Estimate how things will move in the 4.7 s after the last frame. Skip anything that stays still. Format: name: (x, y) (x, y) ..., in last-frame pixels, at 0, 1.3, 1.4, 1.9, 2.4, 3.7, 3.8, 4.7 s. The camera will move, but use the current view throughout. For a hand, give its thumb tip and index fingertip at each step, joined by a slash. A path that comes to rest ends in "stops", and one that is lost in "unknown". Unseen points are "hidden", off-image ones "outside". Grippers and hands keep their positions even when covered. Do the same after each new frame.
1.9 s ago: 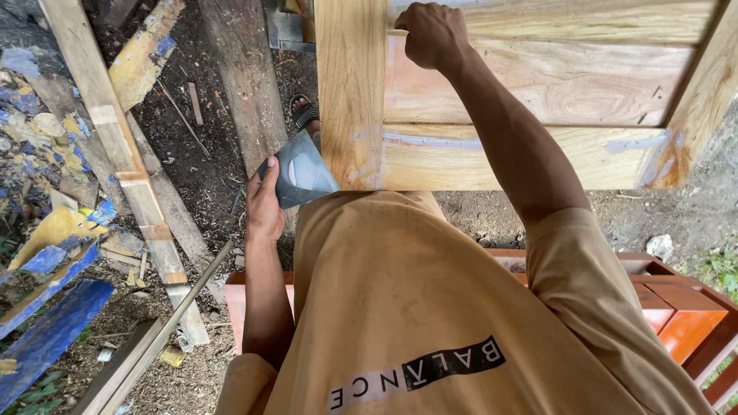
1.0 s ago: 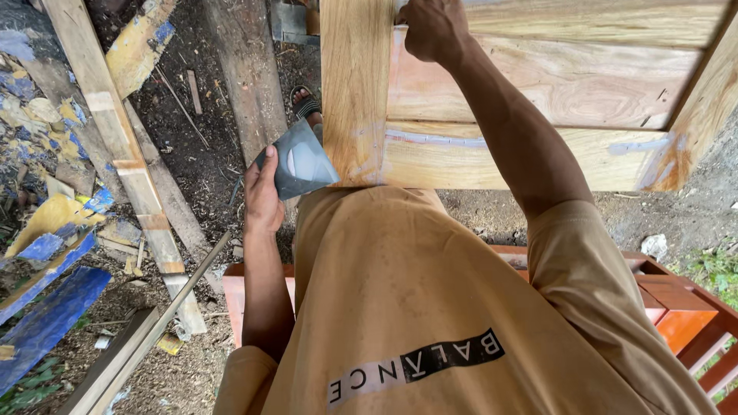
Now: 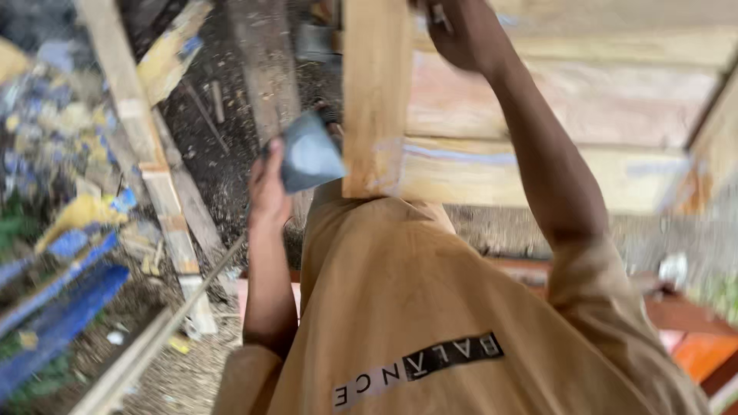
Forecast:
large gray metal putty scraper: (307, 153) (290, 152) (296, 149) (295, 151) (301, 150) (230, 41) (210, 20) outside
gray metal scraper with black grip: hidden outside outside outside outside (247, 11) outside outside
left hand: (273, 143)/(288, 136) (256, 140)/(272, 140) (261, 133)/(276, 133) (261, 138)/(278, 139) (268, 138)/(284, 138) (176, 25)/(216, 15) outside outside
right hand: (442, 21)/(427, 14) outside outside outside outside (277, 76)/(221, 22) (260, 79)/(202, 11) outside

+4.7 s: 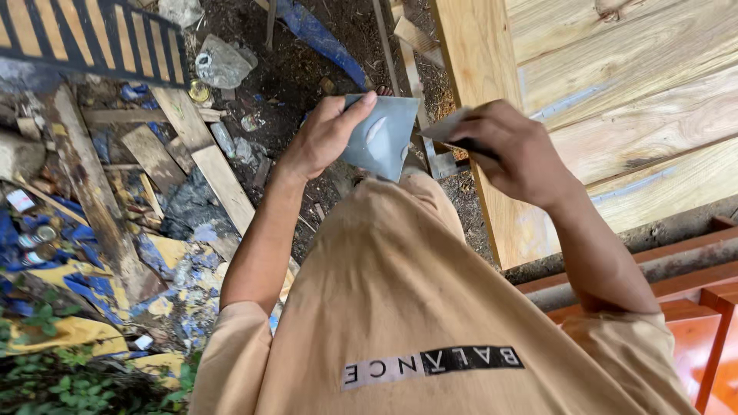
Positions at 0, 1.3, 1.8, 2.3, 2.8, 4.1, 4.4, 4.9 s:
large gray metal putty scraper: (379, 134) outside outside outside (320, 33) outside outside outside
gray metal scraper with black grip: (453, 130) (490, 36) (501, 16) outside outside outside outside outside
left hand: (368, 102)/(373, 127) outside outside outside outside/(305, 20) outside outside outside
right hand: (470, 152)/(458, 135) (484, 54)/(500, 30) (505, 26)/(498, 17) outside outside outside outside outside

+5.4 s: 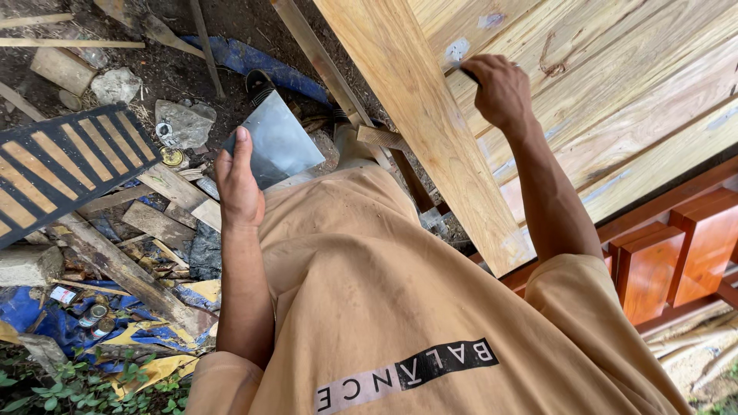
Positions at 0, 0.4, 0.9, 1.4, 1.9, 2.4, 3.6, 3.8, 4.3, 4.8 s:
large gray metal putty scraper: (277, 141) (314, 148) (259, 98) (21, 24) outside outside hidden outside outside hidden
gray metal scraper with black grip: (466, 69) (458, 59) (308, 116) outside outside outside hidden hidden hidden outside
left hand: (238, 132)/(253, 156) (283, 132)/(291, 155) (229, 113)/(243, 84) outside outside outside unknown
right hand: (481, 74)/(463, 65) (476, 57)/(456, 53) (335, 161)/(300, 156) outside outside outside unknown

